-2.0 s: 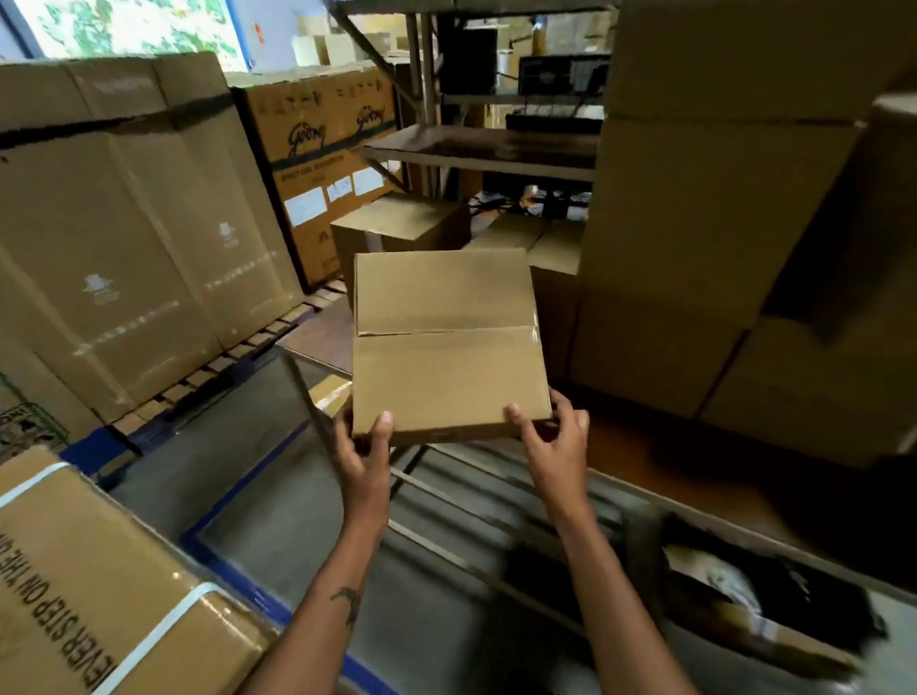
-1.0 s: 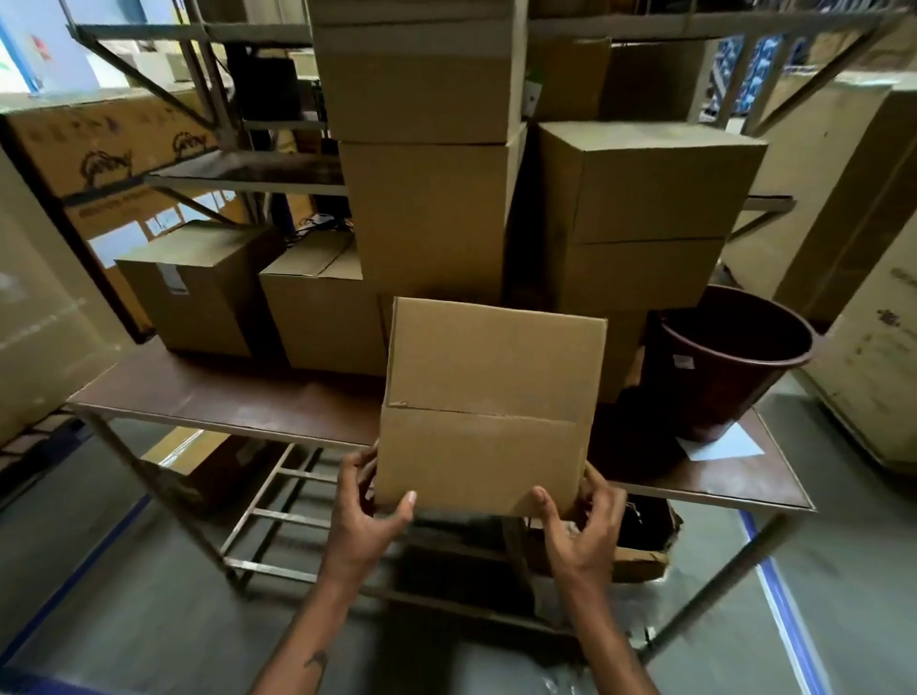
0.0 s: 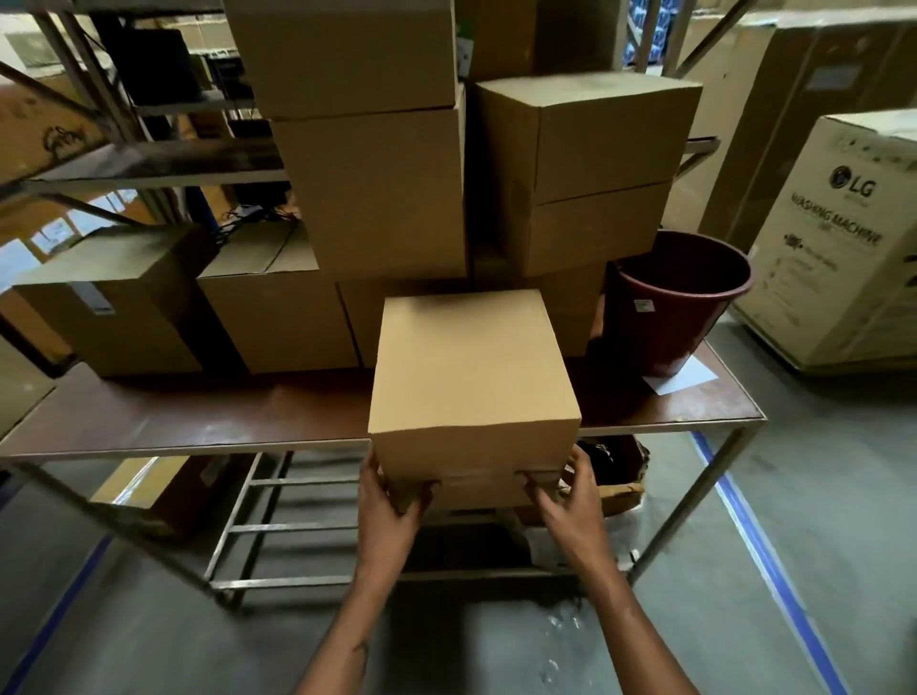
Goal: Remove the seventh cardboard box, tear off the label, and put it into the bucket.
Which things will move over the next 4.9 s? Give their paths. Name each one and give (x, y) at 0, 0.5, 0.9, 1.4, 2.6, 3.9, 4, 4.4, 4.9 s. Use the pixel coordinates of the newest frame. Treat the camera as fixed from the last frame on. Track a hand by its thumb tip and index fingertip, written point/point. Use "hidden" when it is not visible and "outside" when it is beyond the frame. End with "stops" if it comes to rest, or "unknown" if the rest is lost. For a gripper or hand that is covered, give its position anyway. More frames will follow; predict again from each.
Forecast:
cardboard box with scuffed side: (473, 398) (445, 401) (454, 395) (446, 391) (456, 378) (461, 383) (462, 383) (456, 375) (451, 371)
left hand: (441, 481)/(383, 438) (410, 491)/(322, 438) (398, 497)/(340, 474) (410, 486)/(366, 466) (388, 444)/(346, 409) (412, 413)/(391, 366) (412, 410)/(392, 366) (388, 429)/(367, 388) (373, 447)/(347, 415)
right hand: (520, 475)/(561, 434) (490, 452)/(549, 403) (421, 445)/(439, 395) (438, 435)/(427, 393) (432, 397)/(486, 328) (514, 377)/(559, 351) (513, 376)/(563, 350) (477, 370)/(543, 330) (422, 373)/(475, 323)

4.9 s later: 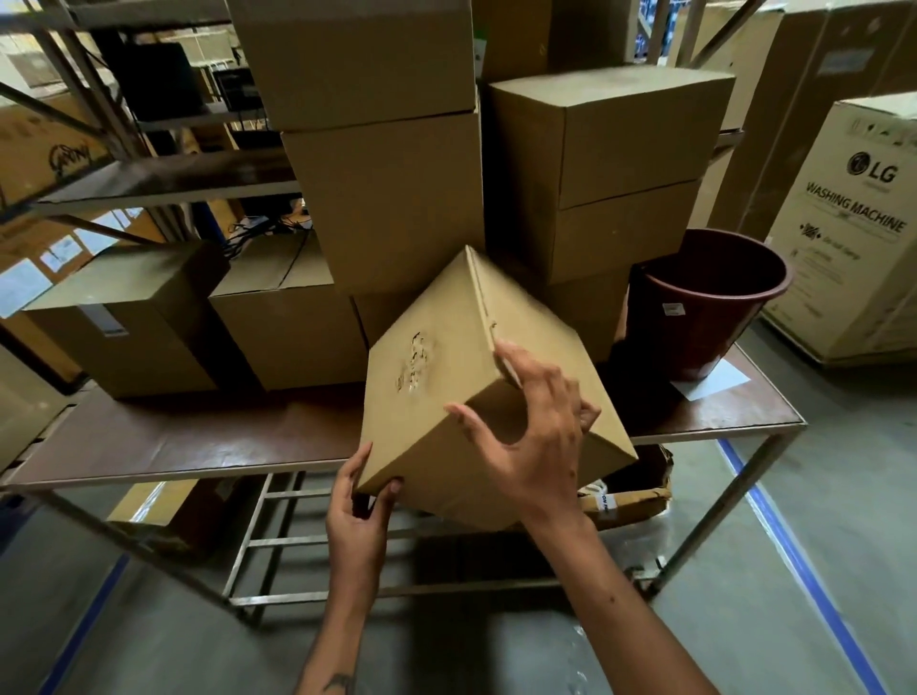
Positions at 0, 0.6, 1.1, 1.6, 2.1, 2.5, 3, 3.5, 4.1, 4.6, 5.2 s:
barcode label with dark blue back: hidden hidden (551, 372) (551, 372) (551, 372) (551, 372) (548, 373) (546, 375) (537, 369) (578, 342) (647, 329)
left hand: (401, 472)/(371, 439) (415, 469)/(385, 427) (415, 519)/(396, 477) (412, 499)/(400, 474) (426, 485)/(390, 453) (510, 369)/(492, 332) (502, 353)/(512, 341) (511, 356)/(513, 352) (509, 338)/(513, 356) (529, 343)/(521, 339) (545, 345)/(536, 329)
right hand: (456, 398)/(508, 340) (541, 414)/(597, 389) (543, 486)/(586, 431) (560, 483)/(579, 443) (568, 470)/(592, 428) (547, 372)/(557, 333) (532, 371)/(539, 350) (539, 369)/(537, 349) (516, 378)/(536, 349) (569, 347)/(567, 322) (634, 320)/(641, 300)

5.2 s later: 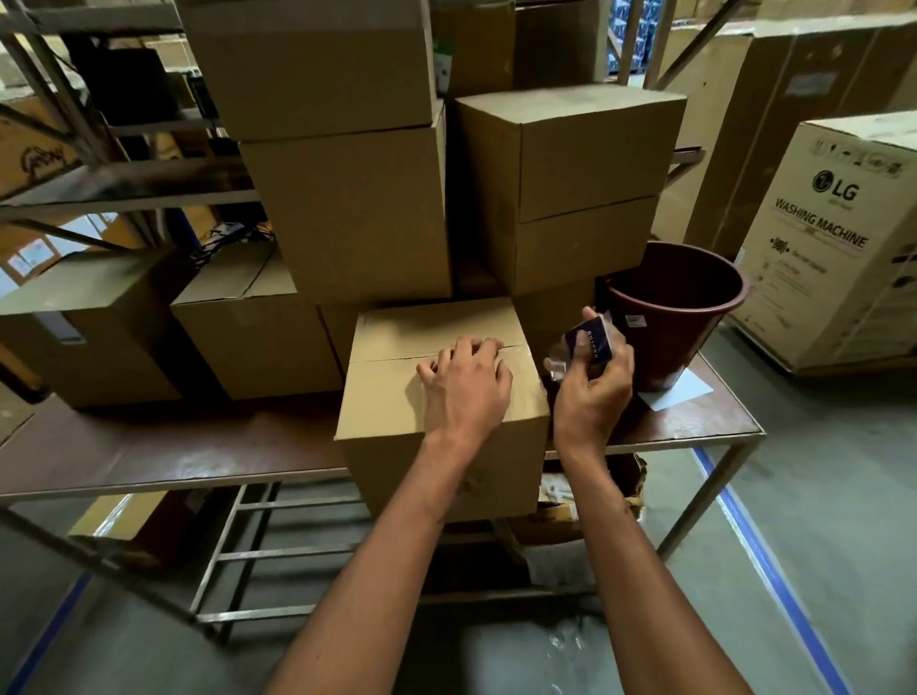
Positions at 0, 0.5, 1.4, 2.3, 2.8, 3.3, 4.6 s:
cardboard box with scuffed side: (441, 408) (441, 408) (441, 408) (441, 408) (441, 408) (441, 408) (422, 452)
barcode label with dark blue back: (587, 342) (570, 330) (614, 291) (673, 309) hidden hidden hidden
left hand: (503, 356)/(496, 340) (534, 333)/(529, 327) (591, 278)/(590, 274) (657, 264)/(642, 269) (654, 270)/(653, 265) (572, 319)/(572, 312) (364, 470)/(320, 463)
right hand: (585, 332)/(593, 313) (568, 328)/(577, 313) (625, 293)/(639, 291) (697, 275)/(718, 269) (672, 285)/(676, 276) (566, 344)/(566, 331) (482, 441)/(525, 402)

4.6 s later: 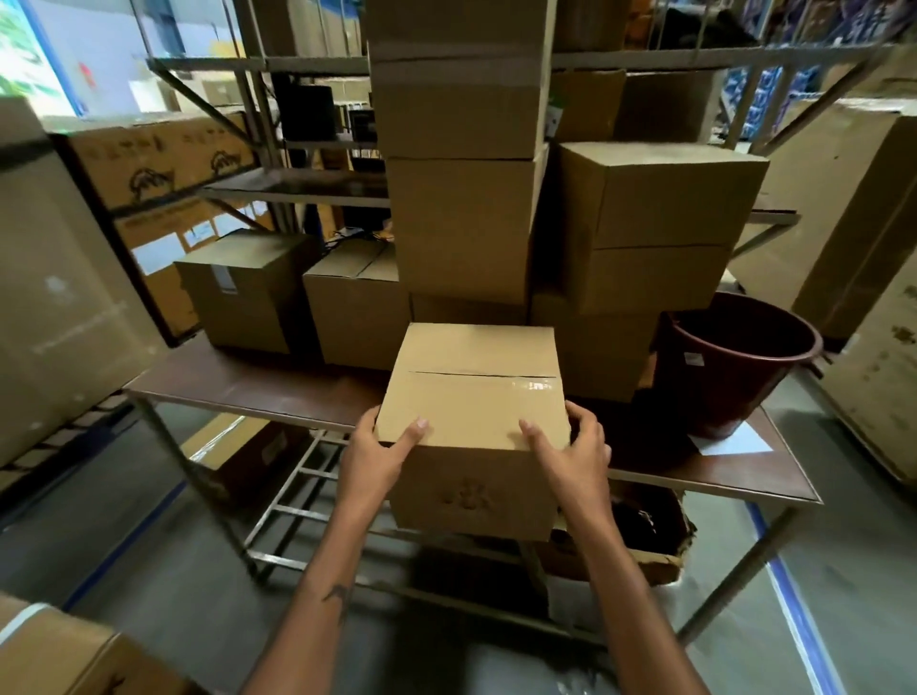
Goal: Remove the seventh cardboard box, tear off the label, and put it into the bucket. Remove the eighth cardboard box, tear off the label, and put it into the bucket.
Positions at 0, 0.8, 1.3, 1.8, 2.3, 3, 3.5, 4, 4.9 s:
cardboard box with scuffed side: (471, 427) (369, 401) (262, 293) (245, 245) (313, 220) (338, 204) stops
left hand: (425, 413)/(391, 406) (319, 502)/(253, 443) (223, 411)/(148, 368) (218, 335)/(151, 290) (288, 290)/(246, 250) (317, 270)/(291, 243) (320, 270)/(299, 247) (256, 286)/(243, 267) (210, 277)/(186, 259)
right hand: (522, 413)/(568, 395) (395, 468)/(461, 398) (329, 392)/(368, 327) (315, 332)/(338, 272) (364, 279)/(388, 248) (386, 271)/(397, 265) (369, 285)/(373, 273) (276, 286)/(280, 275) (262, 286)/(264, 264)

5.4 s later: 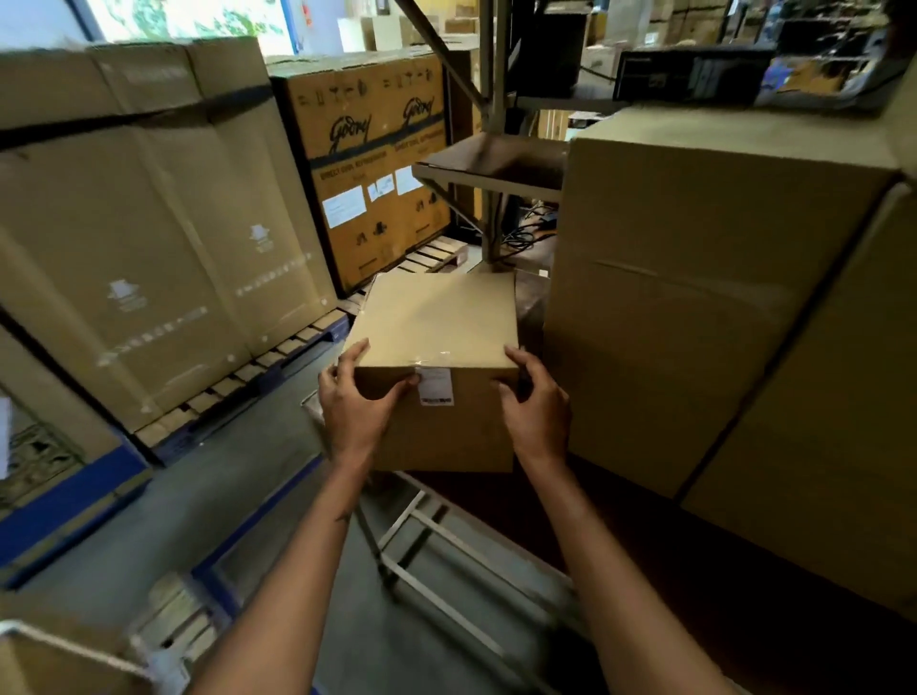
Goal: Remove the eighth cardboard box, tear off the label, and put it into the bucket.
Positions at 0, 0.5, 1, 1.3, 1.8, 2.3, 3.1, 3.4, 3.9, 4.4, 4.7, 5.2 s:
plain cardboard box: (437, 370) (527, 537) (725, 676) outside outside outside outside stops
white barcode label with tape: (434, 385) (434, 385) (434, 385) (434, 385) (434, 385) (434, 385) (865, 666) (870, 666) (880, 675) stops
left hand: (417, 370)/(367, 336) (519, 575)/(424, 524) outside/(615, 649) outside outside outside outside outside outside outside outside outside
right hand: (497, 381)/(509, 338) (631, 557)/(651, 496) outside outside outside outside outside outside outside outside outside outside

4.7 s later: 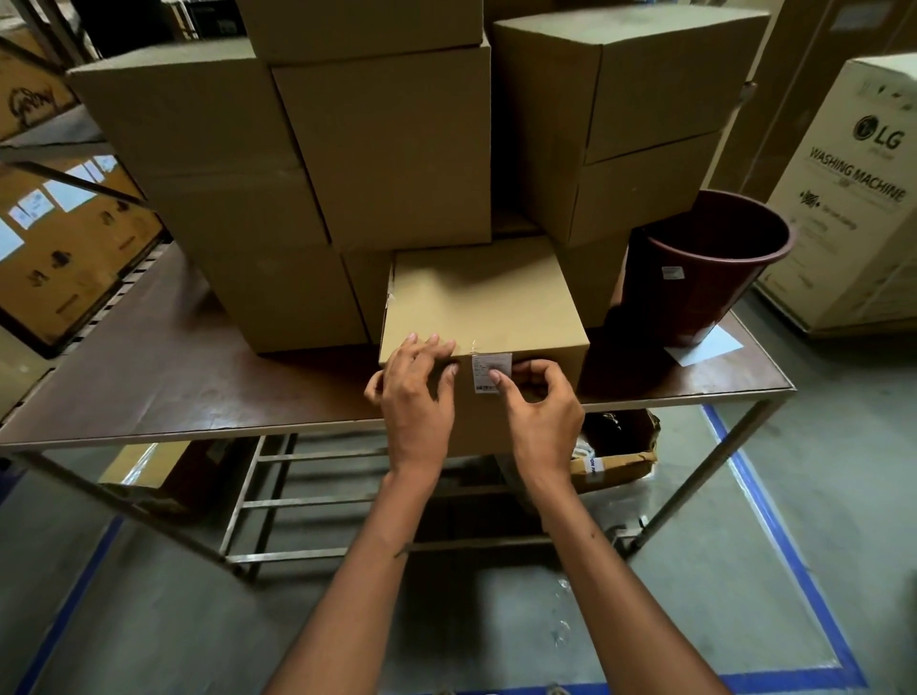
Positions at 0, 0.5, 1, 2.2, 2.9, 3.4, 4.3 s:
white barcode label with tape: (491, 373) (492, 372) (483, 378) (489, 359) (521, 357) (651, 322) (714, 248)
left hand: (448, 363)/(447, 340) (451, 365)/(447, 341) (453, 369)/(449, 340) (476, 342)/(484, 339) (496, 349)/(504, 345) (636, 303)/(636, 297) (719, 227)/(710, 231)
right hand: (496, 365)/(519, 363) (500, 362)/(517, 365) (500, 354)/(506, 361) (506, 340)/(512, 333) (545, 337)/(547, 337) (675, 309)/(680, 308) (741, 232)/(740, 241)

